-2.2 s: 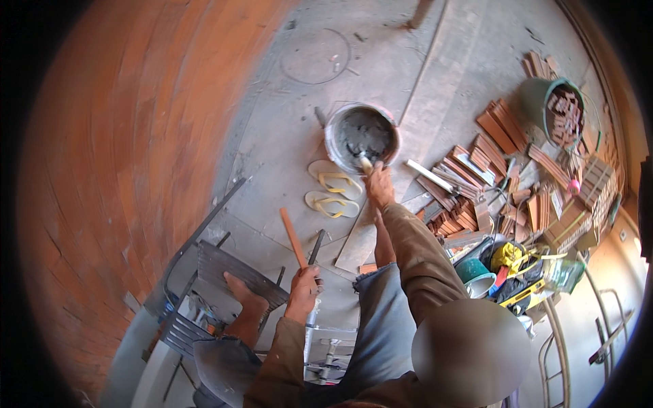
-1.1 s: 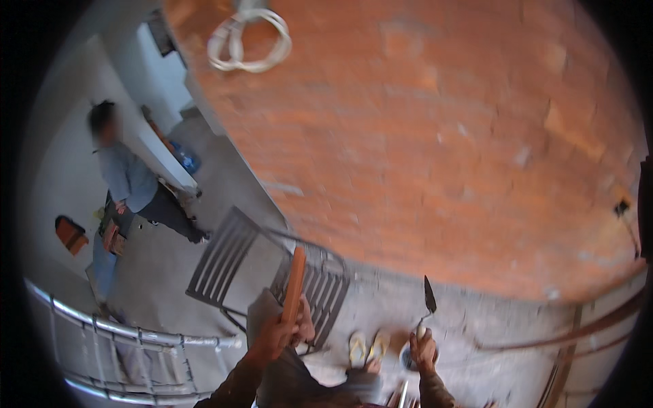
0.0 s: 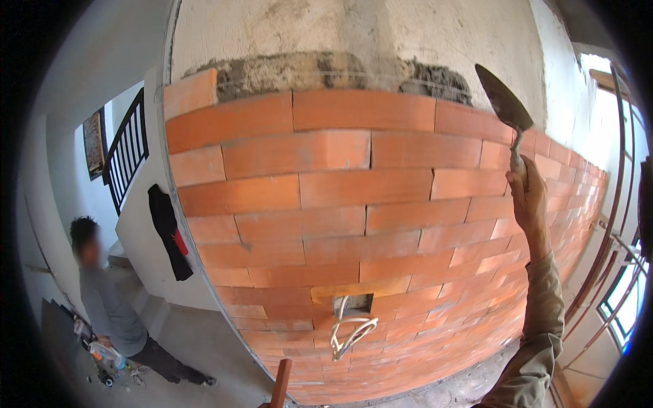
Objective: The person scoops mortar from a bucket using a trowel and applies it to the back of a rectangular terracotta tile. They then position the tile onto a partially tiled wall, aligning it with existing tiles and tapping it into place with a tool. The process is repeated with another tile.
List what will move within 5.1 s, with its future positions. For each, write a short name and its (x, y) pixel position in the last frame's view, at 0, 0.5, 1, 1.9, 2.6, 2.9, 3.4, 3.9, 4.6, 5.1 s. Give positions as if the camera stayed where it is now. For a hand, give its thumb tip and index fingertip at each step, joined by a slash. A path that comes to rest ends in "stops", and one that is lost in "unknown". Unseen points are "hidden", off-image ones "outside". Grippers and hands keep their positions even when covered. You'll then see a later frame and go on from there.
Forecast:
pointed metal trowel: (511, 114) (455, 114) (431, 105) (385, 100) (369, 98) (354, 94) (297, 97) (280, 101) (337, 66) (276, 48)
rectangular terracotta tile: (281, 385) (288, 381) (289, 379) (306, 389) (307, 398) (311, 398) (319, 401) (332, 401) outside outside
left hand: outside outside outside/(290, 405) outside outside outside outside outside outside outside
right hand: (507, 172)/(514, 158) (487, 152)/(488, 121) (467, 137)/(462, 109) (428, 137)/(418, 102) (411, 140)/(400, 105) (395, 129)/(385, 96) (346, 135)/(339, 104) (335, 141)/(321, 104) (377, 105)/(374, 80) (316, 50)/(335, 49)

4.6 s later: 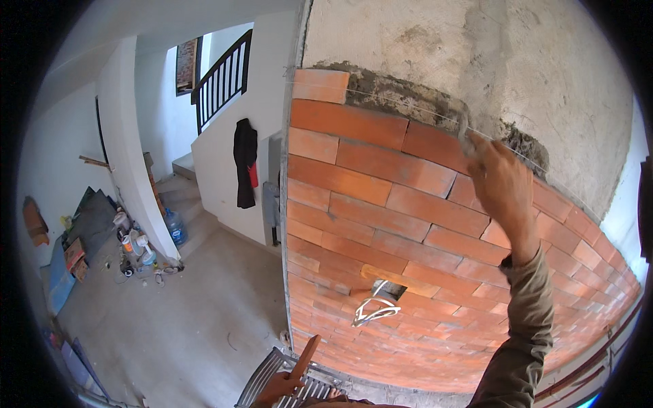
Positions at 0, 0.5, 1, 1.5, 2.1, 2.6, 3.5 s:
pointed metal trowel: (451, 114) (406, 78) (404, 95) (414, 70) (405, 93) (451, 116) (433, 114)
rectangular terracotta tile: (304, 360) (308, 356) (319, 348) (312, 353) stops
left hand: (305, 383)/(299, 384) (309, 380)/(304, 380) (318, 374)/(314, 374) (310, 375)/(308, 378) (311, 376)/(309, 379) (304, 375)/(303, 377) (305, 373)/(303, 376)
right hand: (469, 160)/(474, 137) (438, 96)/(453, 97) (439, 109)/(452, 107) (446, 87)/(462, 88) (439, 104)/(451, 103) (479, 163)/(484, 139) (450, 158)/(456, 137)

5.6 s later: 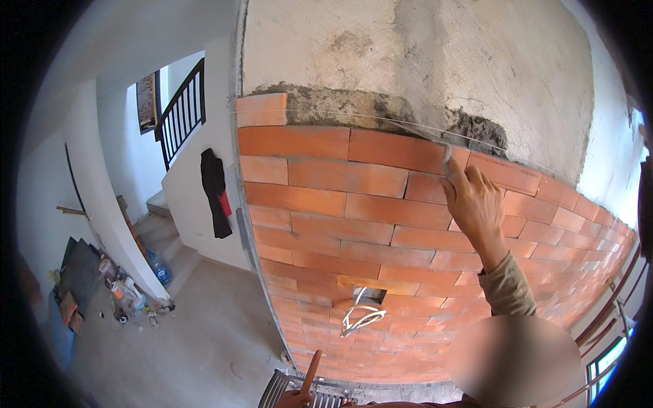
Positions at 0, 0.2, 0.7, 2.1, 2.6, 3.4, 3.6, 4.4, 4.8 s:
pointed metal trowel: (431, 137) (430, 133) (416, 139) (362, 118) (347, 124) (367, 124) (401, 127) (422, 127) (485, 143)
rectangular terracotta tile: (310, 373) (307, 375) (316, 376) (318, 376) (316, 388) (312, 387) (312, 386) (318, 380) (323, 390)
left hand: (302, 399)/(306, 396) (303, 398)/(303, 395) (311, 394)/(312, 389) (314, 397)/(313, 393) (314, 401)/(314, 398) (314, 401)/(314, 398) (312, 398)/(312, 395) (318, 386)/(317, 384) (316, 385)/(315, 383)
right hand: (449, 183)/(454, 158) (450, 169)/(452, 148) (442, 181)/(445, 162) (396, 158)/(399, 146) (378, 163)/(386, 149) (393, 167)/(402, 149) (427, 170)/(432, 148) (451, 173)/(461, 166) (504, 177)/(513, 173)

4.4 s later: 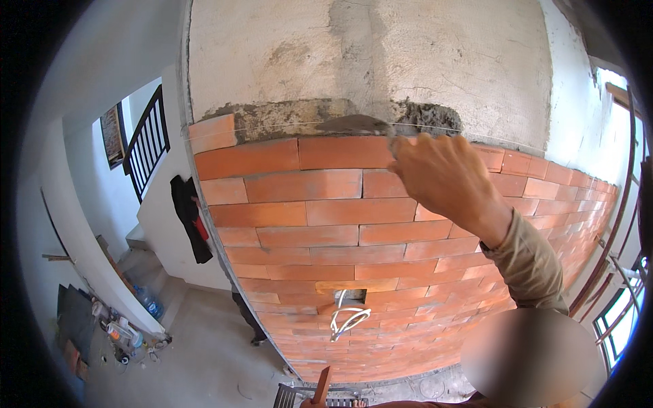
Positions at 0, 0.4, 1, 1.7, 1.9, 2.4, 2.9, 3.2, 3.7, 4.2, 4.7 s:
pointed metal trowel: (367, 126) (436, 131) (372, 122) (454, 131) (482, 136) (522, 158) (466, 352) outside outside outside outside
rectangular terracotta tile: (321, 387) (328, 396) (318, 394) (317, 394) (315, 395) (310, 406) outside outside (318, 400) (340, 392) outside
left hand: (323, 393)/(322, 391) (321, 392)/(320, 390) (324, 392)/(323, 390) (323, 392)/(321, 390) (321, 393)/(320, 391) outside outside outside (310, 405)/(312, 405) (332, 395)/(332, 395) outside
right hand: (403, 166)/(414, 158) (460, 161)/(470, 155) (415, 144)/(427, 150) (485, 163)/(499, 162) (506, 169)/(520, 162) (542, 196)/(547, 191) (463, 369)/(460, 377) outside outside outside outside

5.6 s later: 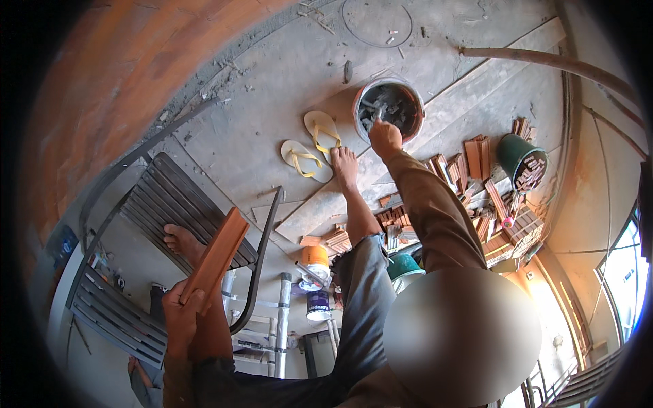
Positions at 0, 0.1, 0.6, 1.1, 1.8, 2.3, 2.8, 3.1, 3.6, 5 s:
pointed metal trowel: (381, 113) (377, 120) (384, 126) (392, 128) (377, 127) (375, 139) (386, 145) (375, 166) (390, 128) (365, 156)
rectangular terracotta tile: (214, 259) (213, 264) (229, 252) (278, 185) (302, 181) (324, 152) (361, 144) (352, 140) (307, 159) (359, 137)
left hand: (197, 295)/(198, 283) (197, 296)/(199, 284) (209, 283)/(211, 269) (266, 204)/(266, 196) (294, 200)/(294, 195) (320, 171)/(319, 166) (353, 170)/(350, 159) (338, 165)/(339, 156) (294, 185)/(292, 173) (346, 151)/(348, 144)
right hand: (374, 133)/(376, 134) (378, 138)/(380, 138) (386, 146)/(387, 146) (396, 148)/(396, 147) (381, 148)/(379, 146) (385, 163)/(385, 155) (366, 185)/(384, 174) (365, 203)/(378, 191) (388, 143)/(386, 146) (354, 184)/(367, 174)

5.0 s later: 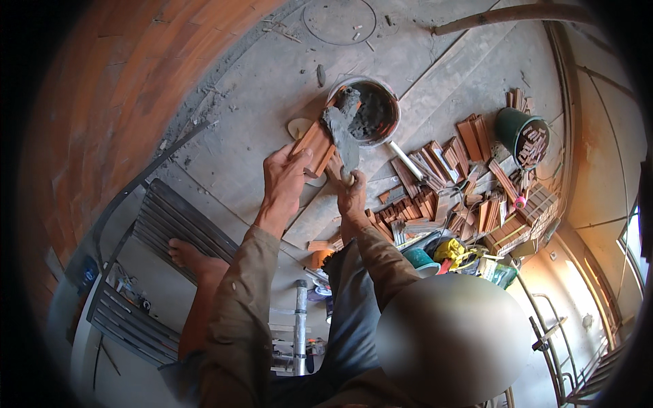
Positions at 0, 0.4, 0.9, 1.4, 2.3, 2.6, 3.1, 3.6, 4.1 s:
pointed metal trowel: (348, 153) (378, 131) (352, 127) (351, 153) (332, 146) (330, 158) (327, 180) (331, 194) (361, 165)
rectangular terracotta tile: (321, 135) (280, 138) (276, 185) (305, 141) (288, 160) (295, 171) (299, 179) (298, 175) (286, 165)
left hand: (309, 150)/(313, 144) (267, 169)/(266, 157) (271, 203)/(270, 194) (298, 156)/(300, 149) (276, 192)/(274, 174) (290, 192)/(287, 179) (287, 183)/(293, 183) (278, 181)/(289, 184) (271, 183)/(277, 182)
right hand: (342, 182)/(351, 171) (373, 153)/(371, 147) (358, 140)/(364, 152) (343, 195)/(354, 176) (348, 181)/(352, 165) (347, 197)/(349, 180) (351, 221)/(349, 197) (362, 233)/(356, 208) (374, 208)/(373, 195)

